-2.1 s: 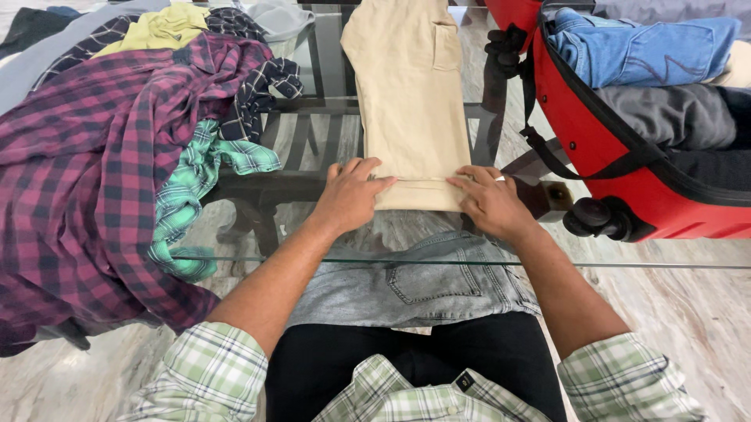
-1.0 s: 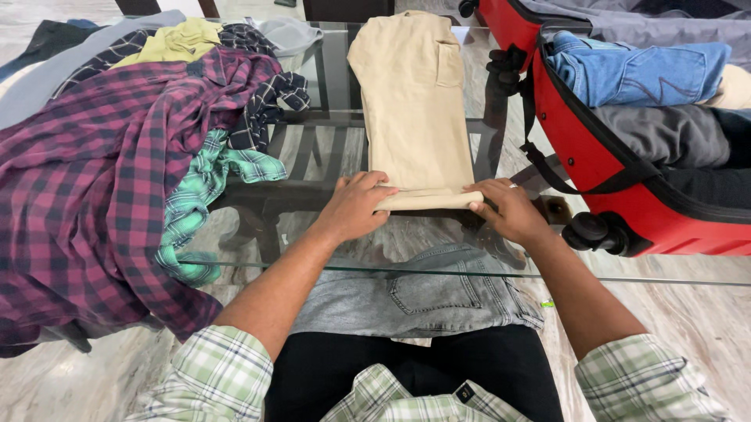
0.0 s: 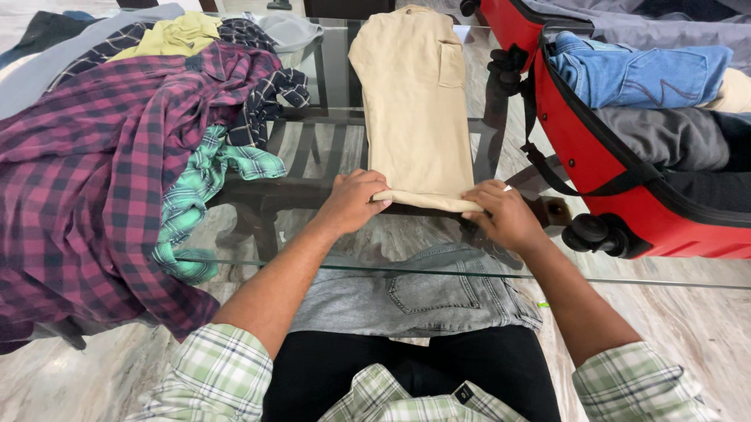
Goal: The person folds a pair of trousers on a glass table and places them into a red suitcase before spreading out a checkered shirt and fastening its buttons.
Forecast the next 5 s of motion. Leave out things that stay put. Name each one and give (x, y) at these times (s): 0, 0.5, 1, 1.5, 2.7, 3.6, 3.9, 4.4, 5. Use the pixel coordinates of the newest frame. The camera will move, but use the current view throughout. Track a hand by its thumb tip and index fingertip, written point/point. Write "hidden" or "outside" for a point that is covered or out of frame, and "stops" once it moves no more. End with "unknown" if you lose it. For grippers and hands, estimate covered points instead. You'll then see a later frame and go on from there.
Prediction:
left hand: (389, 204)/(388, 196) (393, 199)/(379, 205) (389, 202)/(374, 206) (384, 203)/(398, 189) (393, 216)/(392, 193) (390, 198)/(376, 193) (386, 198)/(381, 170) (385, 200)/(395, 181) (391, 216)/(392, 177)
right hand: (464, 214)/(466, 200) (477, 199)/(471, 195) (474, 198)/(471, 193) (472, 200)/(473, 195) (471, 203)/(472, 193) (476, 200)/(483, 177) (478, 200)/(483, 183) (469, 211)/(471, 190) (467, 213)/(471, 189)

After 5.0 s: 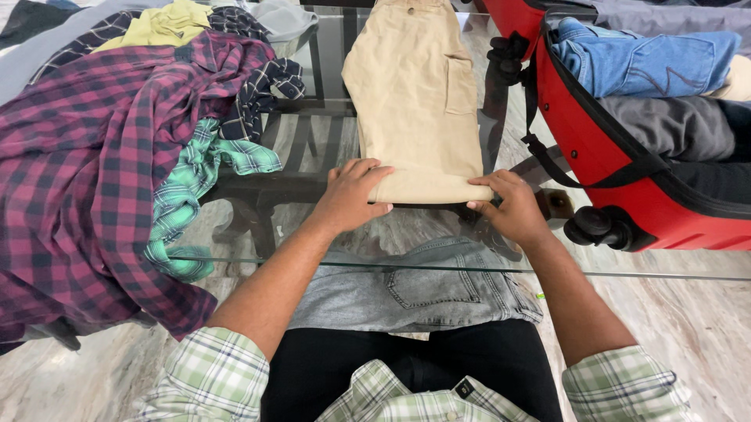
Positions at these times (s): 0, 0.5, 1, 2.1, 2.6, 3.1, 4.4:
left hand: (390, 210)/(391, 170) (394, 199)/(379, 192) (387, 181)/(382, 163) (374, 212)/(395, 180) (382, 192)/(385, 169) (382, 176)/(378, 164) (376, 198)/(385, 166)
right hand: (467, 206)/(471, 182) (479, 190)/(481, 192) (482, 185)/(481, 182) (464, 216)/(469, 186) (479, 193)/(486, 176) (479, 186)/(486, 173) (472, 195)/(484, 177)

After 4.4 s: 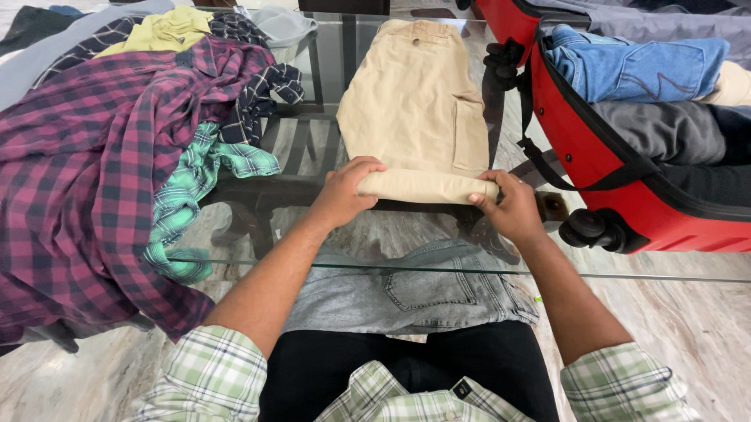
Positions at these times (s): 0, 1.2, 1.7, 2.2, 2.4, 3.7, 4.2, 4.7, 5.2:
beige cargo trousers: (417, 117) (420, 127) (420, 124) (421, 124) (420, 124) (422, 139) stops
left hand: (373, 201)/(382, 169) (376, 179)/(376, 166) (375, 179)/(376, 165) (384, 211)/(387, 170) (381, 212)/(388, 167) (380, 180)/(369, 170) (374, 204)/(389, 187) (381, 220)/(391, 177) (376, 189)/(371, 169)
right hand: (468, 197)/(481, 179) (492, 181)/(493, 176) (470, 213)/(476, 184) (466, 215)/(472, 177) (469, 208)/(477, 178) (486, 184)/(503, 160) (493, 180)/(503, 161) (475, 213)/(484, 182) (475, 206)/(486, 180)

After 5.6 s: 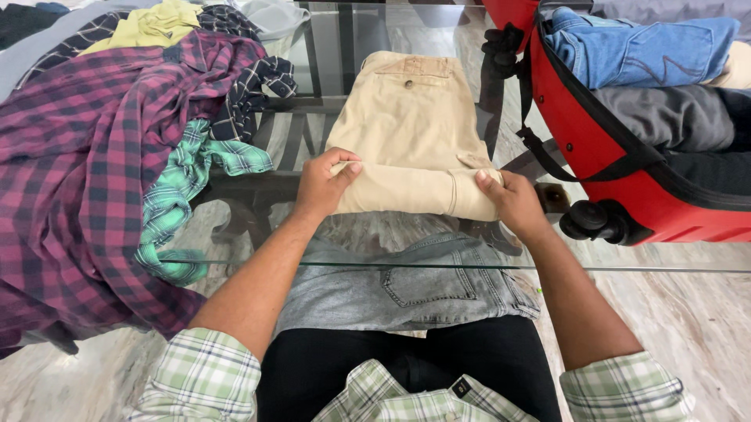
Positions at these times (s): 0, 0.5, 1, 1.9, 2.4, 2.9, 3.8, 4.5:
left hand: (361, 166)/(357, 162) (364, 166)/(350, 154) (363, 182)/(367, 182) (370, 211)/(374, 170) (356, 197)/(364, 163) (363, 180)/(350, 152) (363, 162)/(343, 150) (359, 159)/(339, 146)
right hand: (479, 174)/(476, 184) (480, 175)/(476, 181) (481, 176)/(489, 169) (465, 217)/(477, 164) (470, 204)/(481, 169) (497, 174)/(492, 174) (499, 162)/(503, 163) (461, 220)/(474, 160)

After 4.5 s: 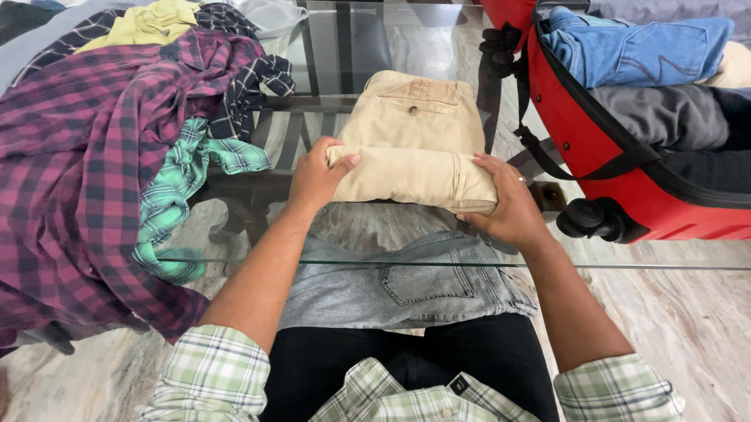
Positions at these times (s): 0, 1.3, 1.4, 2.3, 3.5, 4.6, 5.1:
beige cargo trousers: (413, 148) (414, 154) (411, 158) (414, 165) (412, 166) (414, 175) (418, 166)
left hand: (359, 158)/(339, 145) (362, 189)/(356, 164) (357, 190)/(350, 155) (354, 181)/(344, 144) (353, 193)/(333, 132) (348, 159)/(337, 136) (363, 126)/(350, 116)
right hand: (461, 220)/(475, 160) (472, 214)/(488, 171) (479, 208)/(491, 171) (514, 174)/(494, 159) (491, 192)/(490, 162) (504, 180)/(488, 174) (498, 169)/(494, 180)

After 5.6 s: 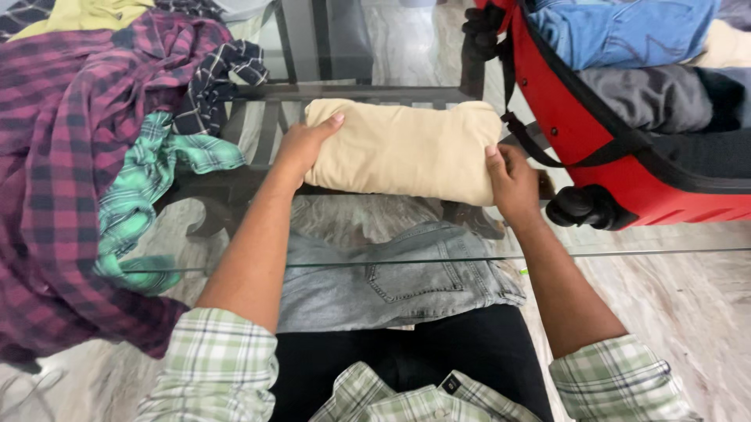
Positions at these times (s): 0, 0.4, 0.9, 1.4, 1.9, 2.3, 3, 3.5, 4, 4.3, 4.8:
beige cargo trousers: (402, 151) (404, 146) (457, 103) outside outside (749, 134) (721, 132) (733, 120) hidden hidden hidden
left hand: (338, 118)/(331, 127) (348, 127)/(348, 114) (373, 91)/(377, 59) (708, 58)/(704, 27) (690, 146)/(690, 75) (704, 126)/(652, 121) (666, 117)/(657, 97) (429, 154)/(407, 100) (211, 140)/(161, 98) (173, 138)/(143, 111) (131, 136)/(81, 111)
right hand: (490, 151)/(492, 150) (500, 146)/(487, 144) (619, 117)/(586, 90) outside outside outside outside outside unknown

